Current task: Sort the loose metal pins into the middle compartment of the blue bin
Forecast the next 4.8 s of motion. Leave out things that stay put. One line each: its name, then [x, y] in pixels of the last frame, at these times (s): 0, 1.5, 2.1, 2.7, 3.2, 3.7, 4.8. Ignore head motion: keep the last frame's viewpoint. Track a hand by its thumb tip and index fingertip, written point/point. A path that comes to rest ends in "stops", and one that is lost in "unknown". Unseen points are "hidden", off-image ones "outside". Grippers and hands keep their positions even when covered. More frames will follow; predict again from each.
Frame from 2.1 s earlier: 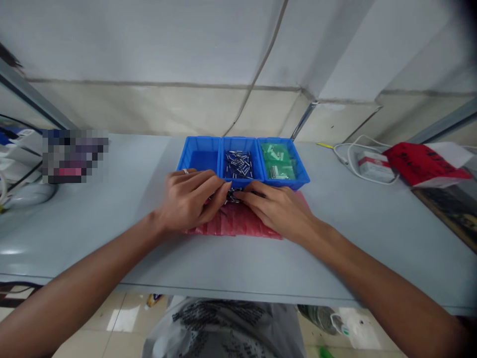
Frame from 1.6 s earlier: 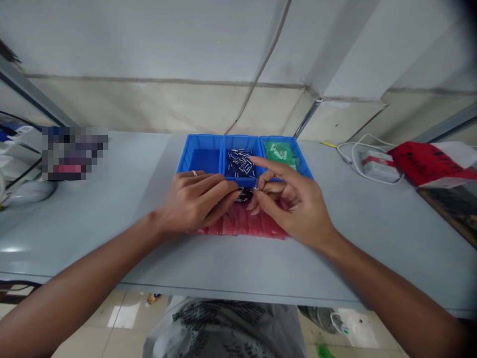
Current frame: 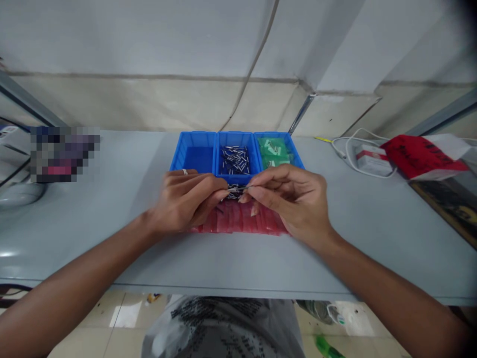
left hand: [228, 193]/[225, 191] [229, 188]/[225, 181] [230, 189]/[227, 185] [233, 195]/[228, 187] [207, 168]/[212, 169] [215, 173]/[215, 176] [228, 192]/[236, 177]
right hand: [253, 191]/[257, 184] [255, 187]/[243, 183] [254, 190]/[251, 181] [251, 191]/[253, 182] [262, 174]/[265, 159] [251, 196]/[230, 191] [248, 192]/[234, 173]

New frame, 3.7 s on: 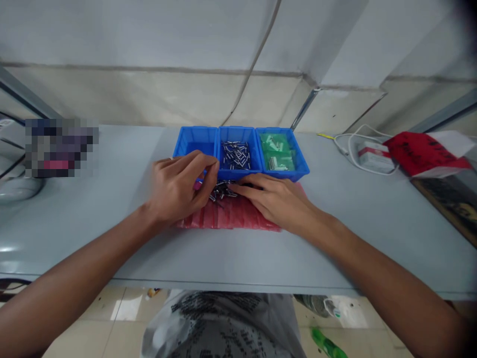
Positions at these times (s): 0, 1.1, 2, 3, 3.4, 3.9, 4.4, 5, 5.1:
left hand: [216, 169]/[215, 171] [229, 188]/[237, 173] [225, 182]/[225, 181] [233, 194]/[223, 196] [233, 195]/[229, 189] [227, 191]/[211, 201] [229, 189]/[215, 200] [236, 198]/[237, 185] [236, 202]/[242, 191]
right hand: [252, 193]/[230, 187] [249, 188]/[235, 168] [254, 188]/[252, 180] [252, 195]/[251, 185] [252, 194]/[255, 188] [264, 171]/[263, 156] [252, 193]/[236, 190] [247, 192]/[241, 164] [241, 204]/[239, 165]

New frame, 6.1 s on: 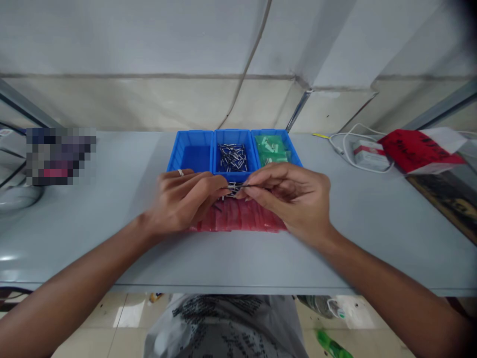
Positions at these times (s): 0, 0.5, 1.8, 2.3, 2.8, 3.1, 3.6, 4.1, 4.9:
left hand: [224, 190]/[222, 189] [224, 188]/[221, 187] [215, 179]/[215, 176] [216, 179]/[217, 179] [225, 190]/[226, 182] [218, 188]/[225, 189] [226, 190]/[227, 186] [227, 191]/[224, 182] [225, 190]/[223, 186]
right hand: [249, 191]/[251, 185] [248, 191]/[251, 185] [257, 169]/[253, 155] [244, 197]/[230, 195] [244, 188]/[235, 184] [244, 190]/[246, 183] [243, 192]/[243, 185] [251, 185]/[252, 177] [249, 187]/[251, 181]

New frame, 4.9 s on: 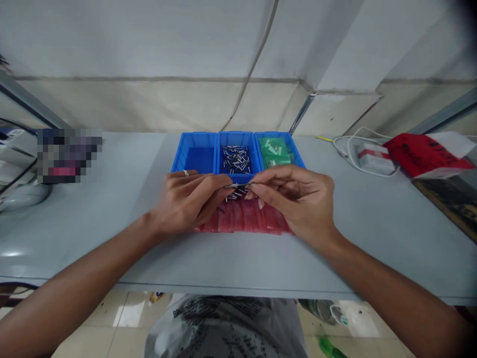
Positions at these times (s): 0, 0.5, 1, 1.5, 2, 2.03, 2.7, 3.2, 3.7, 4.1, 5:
small metal pin: hidden hidden hidden hidden [252, 175] [251, 175] [240, 184] [238, 185] [238, 187] [238, 188] hidden
left hand: [228, 191]/[226, 187] [224, 188]/[218, 194] [216, 181]/[203, 199] [216, 170]/[217, 173] [220, 179]/[225, 175] [220, 179]/[225, 176] [230, 191]/[233, 187] [228, 191]/[229, 188] [227, 192]/[225, 189] [223, 187]/[222, 187] [216, 178]/[216, 182]
right hand: [252, 189]/[254, 183] [255, 181]/[256, 175] [240, 202]/[224, 192] [239, 202]/[232, 203] [253, 178]/[253, 169] [254, 177]/[254, 168] [252, 187]/[252, 181] [253, 186]/[255, 180] [253, 191]/[256, 184] [253, 190]/[254, 183] [249, 190]/[237, 171]

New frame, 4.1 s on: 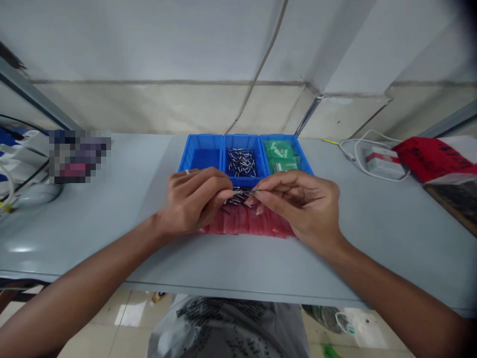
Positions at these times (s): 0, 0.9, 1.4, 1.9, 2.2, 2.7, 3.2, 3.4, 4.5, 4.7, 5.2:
small metal pin: hidden hidden [249, 191] [246, 188] [245, 188] [245, 190] [251, 143] hidden hidden hidden hidden
small metal pin: hidden hidden hidden hidden hidden hidden hidden hidden [248, 191] [260, 191] [251, 184]
left hand: [231, 190]/[229, 189] [222, 181]/[223, 185] [237, 199]/[239, 194] [236, 193]/[233, 190] [238, 194]/[232, 191] [236, 193]/[231, 190] [223, 185]/[216, 198] [225, 186]/[211, 203] [244, 209]/[241, 202] [241, 204]/[235, 202] [235, 198]/[240, 197]
right hand: [259, 193]/[261, 186] [254, 193]/[243, 174] [253, 197]/[256, 191] [259, 193]/[262, 185] [260, 192]/[263, 187] [261, 192]/[264, 185] [272, 176]/[273, 155] [259, 191]/[246, 188] [251, 195]/[256, 195] [265, 178]/[265, 184] [251, 206]/[250, 196]

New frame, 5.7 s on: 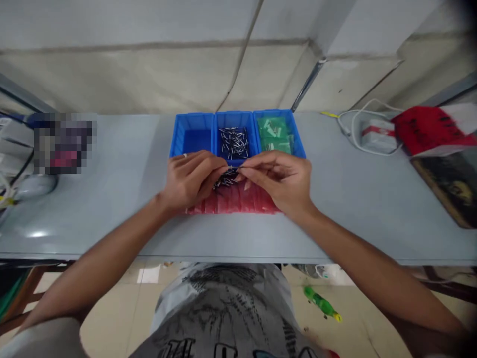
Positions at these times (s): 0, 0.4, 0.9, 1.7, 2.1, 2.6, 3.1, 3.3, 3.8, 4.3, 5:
left hand: [223, 176]/[225, 174] [220, 171]/[220, 169] [214, 169]/[224, 161] [226, 184]/[237, 174] [223, 178]/[226, 175] [225, 179]/[224, 173] [227, 181]/[224, 178] [226, 182]/[226, 179] [216, 166]/[220, 159] [218, 171]/[226, 164] [226, 186]/[236, 181]
right hand: [248, 176]/[249, 171] [248, 178]/[244, 174] [240, 193]/[226, 192] [241, 182]/[241, 154] [241, 184]/[242, 169] [246, 179]/[248, 172] [245, 181]/[247, 173] [245, 183]/[246, 175] [251, 178]/[239, 169] [244, 180]/[227, 163] [240, 185]/[246, 181]

